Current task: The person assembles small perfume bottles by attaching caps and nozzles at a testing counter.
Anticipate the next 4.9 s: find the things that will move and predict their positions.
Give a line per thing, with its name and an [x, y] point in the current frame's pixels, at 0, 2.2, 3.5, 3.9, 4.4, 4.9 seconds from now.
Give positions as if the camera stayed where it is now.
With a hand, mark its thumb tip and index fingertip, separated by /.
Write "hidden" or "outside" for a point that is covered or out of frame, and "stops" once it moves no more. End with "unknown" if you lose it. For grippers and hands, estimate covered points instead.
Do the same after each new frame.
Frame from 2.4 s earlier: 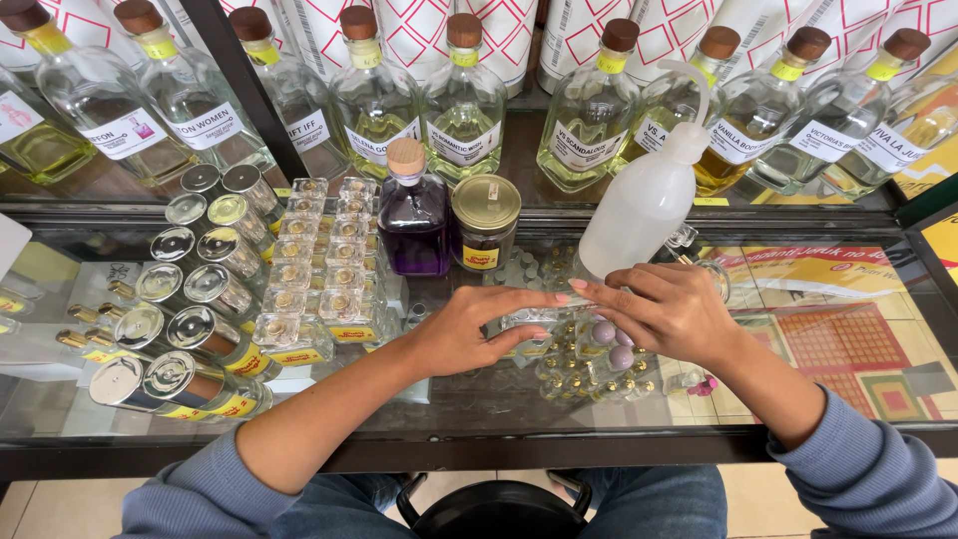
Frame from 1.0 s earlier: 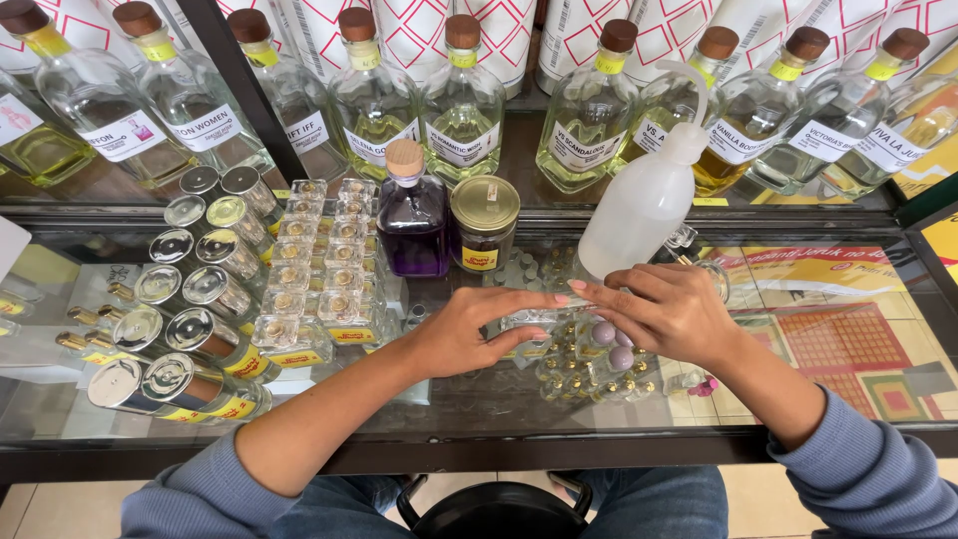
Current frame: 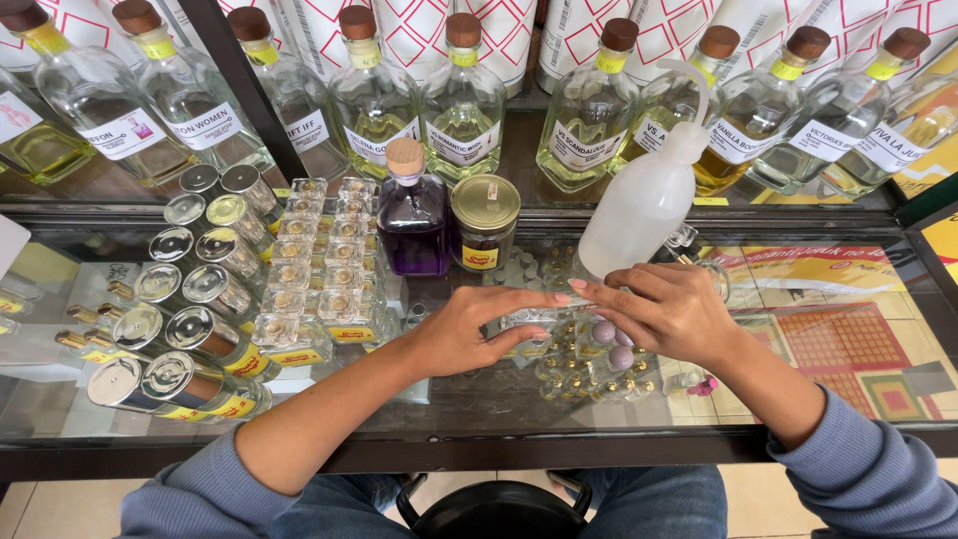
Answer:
left hand: [541, 333]/[564, 303] [542, 332]/[562, 301] [543, 304]/[567, 273] stops
right hand: [600, 306]/[579, 288] [598, 306]/[578, 287] [597, 277]/[582, 259] [598, 279]/[581, 262] stops

